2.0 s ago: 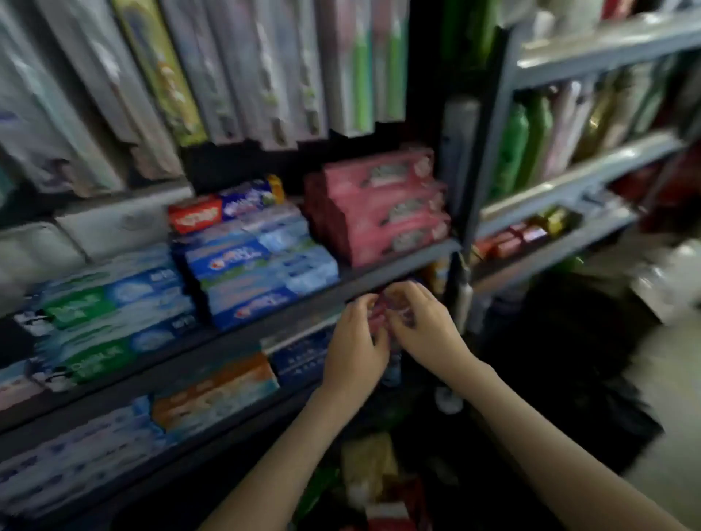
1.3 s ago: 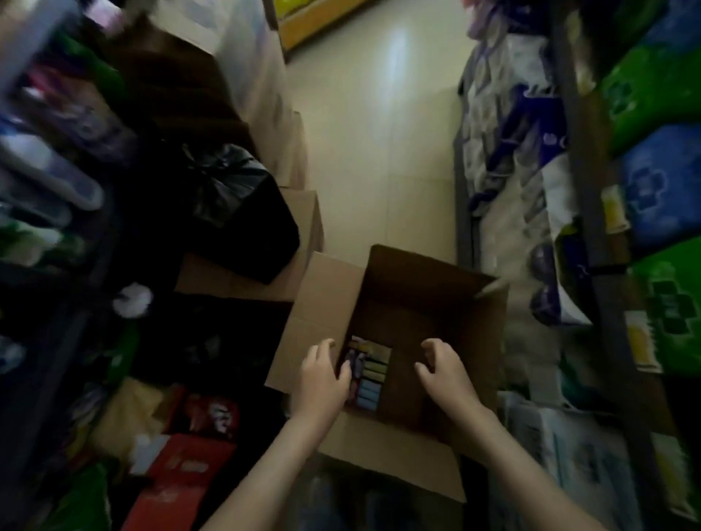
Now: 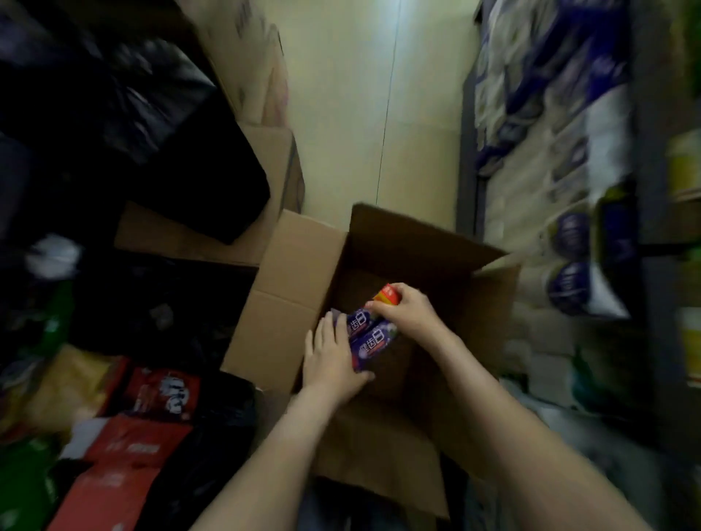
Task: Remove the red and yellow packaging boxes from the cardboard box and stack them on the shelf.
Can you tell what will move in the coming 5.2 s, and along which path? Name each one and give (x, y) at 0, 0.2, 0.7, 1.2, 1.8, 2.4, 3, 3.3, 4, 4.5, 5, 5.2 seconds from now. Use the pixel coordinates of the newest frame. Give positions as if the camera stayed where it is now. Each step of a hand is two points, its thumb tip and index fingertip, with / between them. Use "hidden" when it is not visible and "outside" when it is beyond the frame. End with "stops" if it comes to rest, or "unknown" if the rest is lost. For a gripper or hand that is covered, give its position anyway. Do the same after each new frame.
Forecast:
red and blue toothpaste box: (364, 348) (322, 356) hidden hidden hidden hidden hidden hidden hidden hidden hidden hidden
red and blue toothpaste box: (353, 326) (291, 326) hidden hidden hidden hidden hidden hidden hidden hidden hidden hidden
left hand: (371, 364)/(338, 308) (333, 360)/(282, 291) unknown
right hand: (363, 304)/(380, 289) (326, 272)/(350, 266) unknown

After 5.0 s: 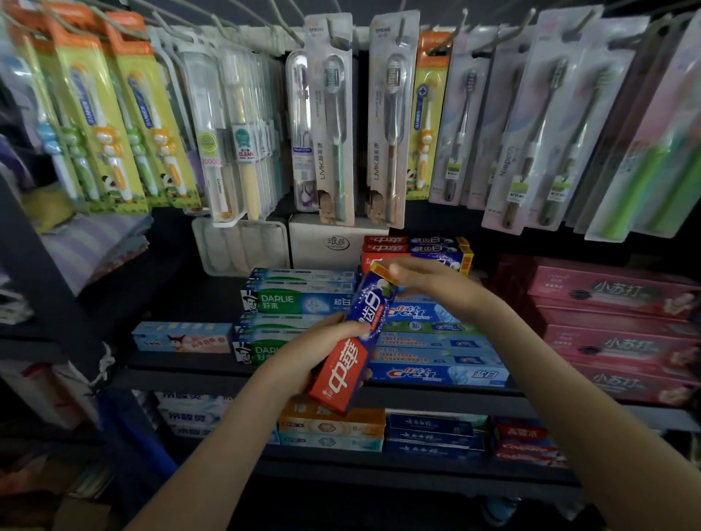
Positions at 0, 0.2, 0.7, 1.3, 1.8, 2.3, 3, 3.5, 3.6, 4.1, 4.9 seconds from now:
red and blue toothpaste box: (356, 337) (366, 339) (429, 284) (422, 276) (416, 275) stops
left hand: (374, 331)/(371, 326) (388, 335)/(382, 322) (334, 292)/(338, 291) (283, 315)/(300, 314) (288, 323)/(300, 325) (336, 343)/(346, 349) outside outside outside outside outside
right hand: (386, 271)/(380, 264) (406, 286)/(402, 288) (482, 271)/(484, 265) (471, 275)/(471, 271) (462, 272)/(464, 275) (441, 350)/(446, 341) unknown

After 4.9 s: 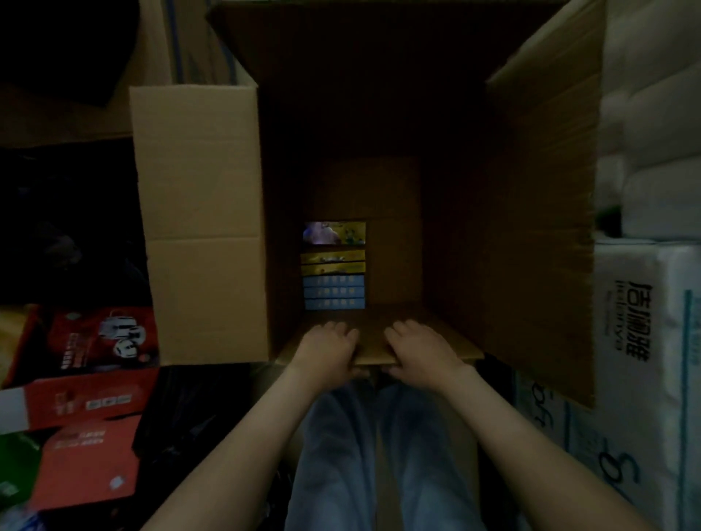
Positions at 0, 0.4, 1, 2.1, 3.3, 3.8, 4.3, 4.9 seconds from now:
green and yellow toothpaste box: (333, 268) (333, 268) (347, 249) hidden hidden hidden hidden hidden
pink and yellow toothpaste box: (333, 256) (333, 256) (346, 240) hidden hidden hidden hidden hidden
left hand: (368, 367)/(356, 334) (340, 262)/(332, 226) (341, 248)/(326, 204) unknown
right hand: (383, 366)/(380, 333) (385, 254)/(393, 226) (349, 236)/(344, 202) unknown

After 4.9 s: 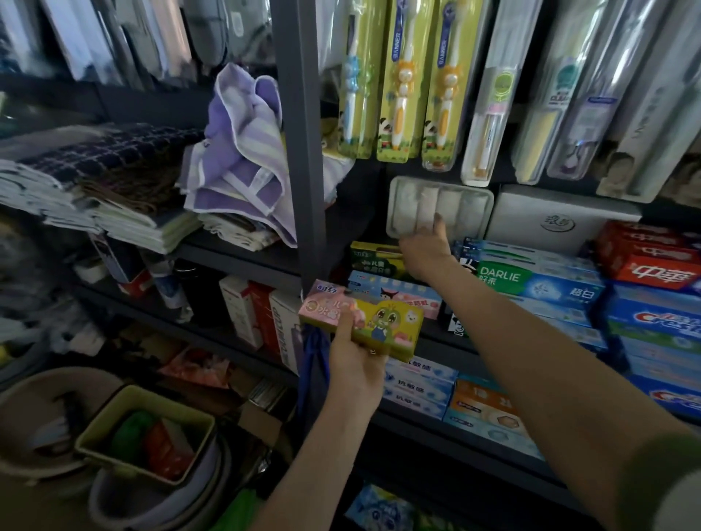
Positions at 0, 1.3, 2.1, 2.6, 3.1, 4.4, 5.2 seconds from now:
green and yellow toothpaste box: (383, 261) hidden hidden hidden (402, 238) stops
pink and yellow toothpaste box: (361, 317) (434, 247) (395, 232) (401, 244) (395, 248) (407, 248) (407, 248)
purple and yellow toothpaste box: (369, 343) (402, 275) (397, 254) (402, 265) stops
left hand: (353, 309)/(366, 307) (402, 283)/(408, 271) (362, 245)/(369, 205) (372, 256)/(381, 229) (383, 256)/(378, 234) (503, 266)/(511, 239) unknown
right hand: (414, 254)/(407, 248) (443, 253)/(433, 241) (392, 254)/(389, 217) (401, 265)/(394, 235) (418, 276)/(411, 246) (513, 261)/(505, 237) unknown

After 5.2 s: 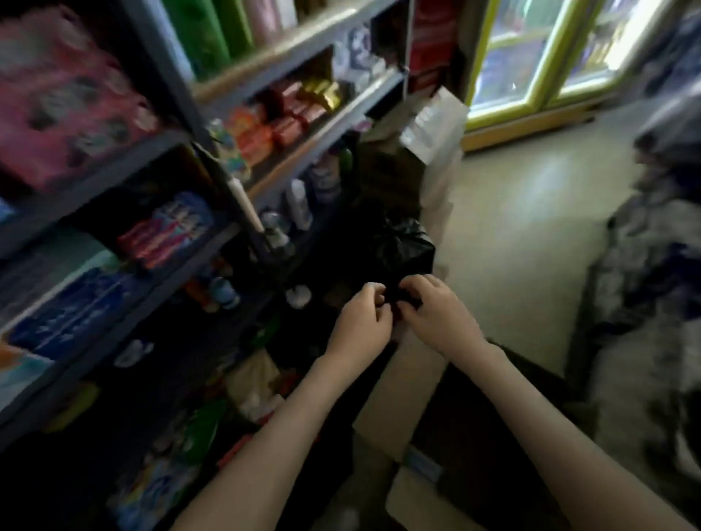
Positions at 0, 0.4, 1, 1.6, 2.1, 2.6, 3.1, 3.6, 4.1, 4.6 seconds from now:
light blue and yellow toothpaste box: hidden (431, 458) (431, 458) (431, 458) (436, 439) (457, 387) (236, 363) outside outside outside
light blue and yellow toothpaste box: hidden (436, 449) (436, 449) (436, 449) (440, 429) (457, 389) (194, 428) outside hidden outside
open brown cardboard box: (482, 449) (482, 449) (470, 431) (460, 434) stops
left hand: (389, 300)/(386, 283) (450, 423)/(448, 400) (408, 470)/(414, 453) (432, 441)/(440, 408) (430, 426)/(436, 406) (455, 373)/(458, 389) (154, 342)/(226, 336) outside unknown
right hand: (399, 300)/(399, 282) (476, 449)/(488, 427) (444, 510)/(448, 491) (447, 459)/(447, 435) (438, 451)/(440, 439) (460, 415)/(449, 402) (237, 374)/(243, 370) outside outside outside

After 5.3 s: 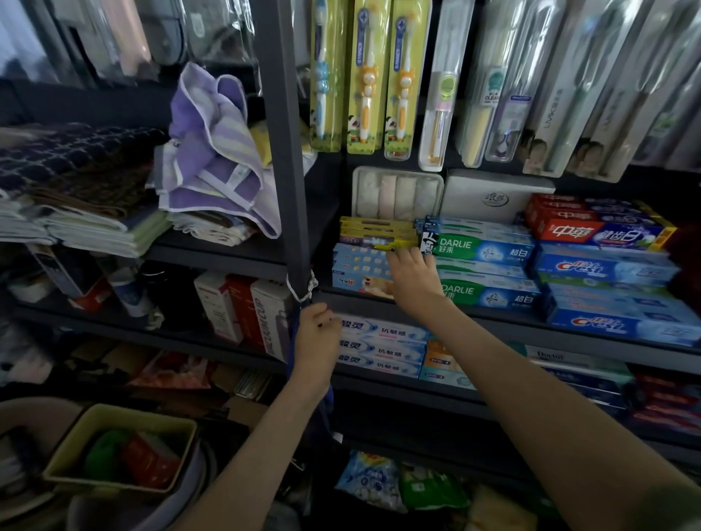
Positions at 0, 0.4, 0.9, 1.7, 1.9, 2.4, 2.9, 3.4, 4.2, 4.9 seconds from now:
blue and pink cartoon toothpaste box: outside outside outside outside outside outside outside outside (412, 302) (379, 281)
left hand: (337, 317)/(328, 304) (322, 312)/(326, 302) (559, 423)/(562, 415) outside outside outside outside outside (387, 282)/(367, 261) (349, 264)/(330, 259)
right hand: (387, 279)/(389, 252) (398, 279)/(381, 252) (582, 429)/(591, 398) outside outside outside outside outside (452, 316)/(449, 283) (405, 281)/(396, 251)

